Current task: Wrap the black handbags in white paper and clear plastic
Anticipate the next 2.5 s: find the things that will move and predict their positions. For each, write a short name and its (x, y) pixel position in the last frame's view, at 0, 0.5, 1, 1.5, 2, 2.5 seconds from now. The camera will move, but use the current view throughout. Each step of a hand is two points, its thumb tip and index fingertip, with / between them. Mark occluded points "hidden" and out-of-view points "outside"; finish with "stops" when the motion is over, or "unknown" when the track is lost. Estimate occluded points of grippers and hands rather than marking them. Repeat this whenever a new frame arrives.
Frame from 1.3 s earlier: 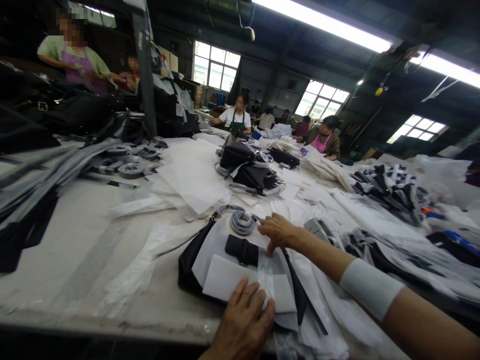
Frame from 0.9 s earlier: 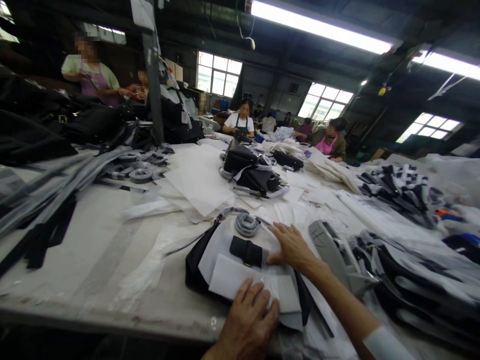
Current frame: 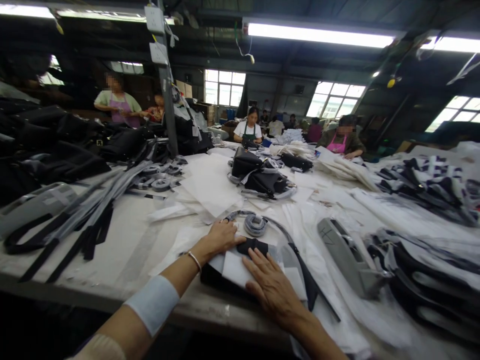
black handbag with white paper wrapping: (253, 262) (251, 274) (248, 272) stops
left hand: (244, 238)/(235, 237) (230, 247)/(231, 239) (220, 286)/(228, 263) (230, 291)/(240, 281) (227, 285)/(238, 277) (217, 284)/(224, 281)
right hand: (248, 285)/(243, 260) (226, 292)/(226, 265) (238, 291)/(229, 276) (263, 276)/(260, 264) (267, 279)/(264, 267) (269, 286)/(262, 266)

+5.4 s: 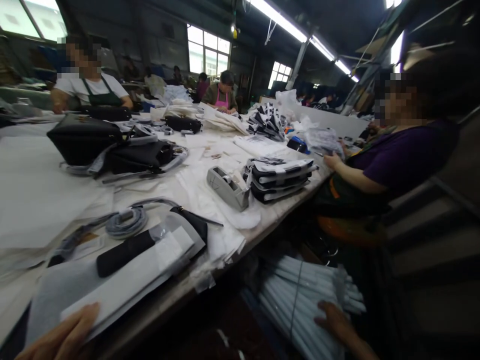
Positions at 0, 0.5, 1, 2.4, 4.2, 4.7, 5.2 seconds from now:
black handbag with white paper wrapping: hidden (128, 274) (128, 274) (122, 280) (118, 279) (115, 284) (126, 274)

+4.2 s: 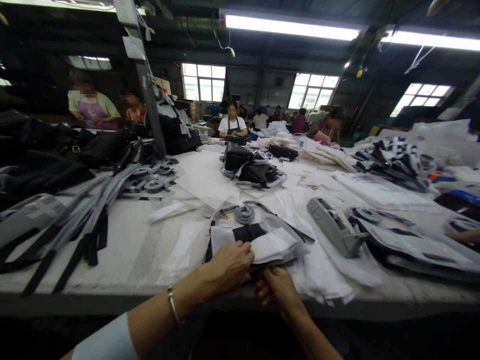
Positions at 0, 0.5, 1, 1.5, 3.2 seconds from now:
black handbag with white paper wrapping: (251, 246) (252, 248) (255, 246) (247, 238) (268, 223)
left hand: (248, 270)/(251, 260) (242, 280)/(250, 260) (237, 270)/(247, 255) (223, 256)/(236, 243) (238, 240)/(251, 225)

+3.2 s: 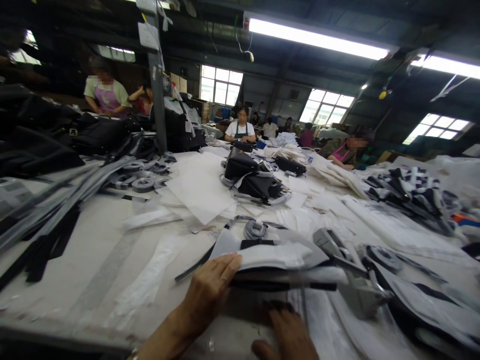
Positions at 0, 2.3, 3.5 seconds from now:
black handbag with white paper wrapping: (264, 260) (274, 284) (266, 282)
left hand: (222, 277)/(241, 259) (235, 312)/(254, 302) (248, 307)/(253, 301)
right hand: (258, 335)/(259, 312) (278, 285)/(271, 286) (258, 250)/(251, 249)

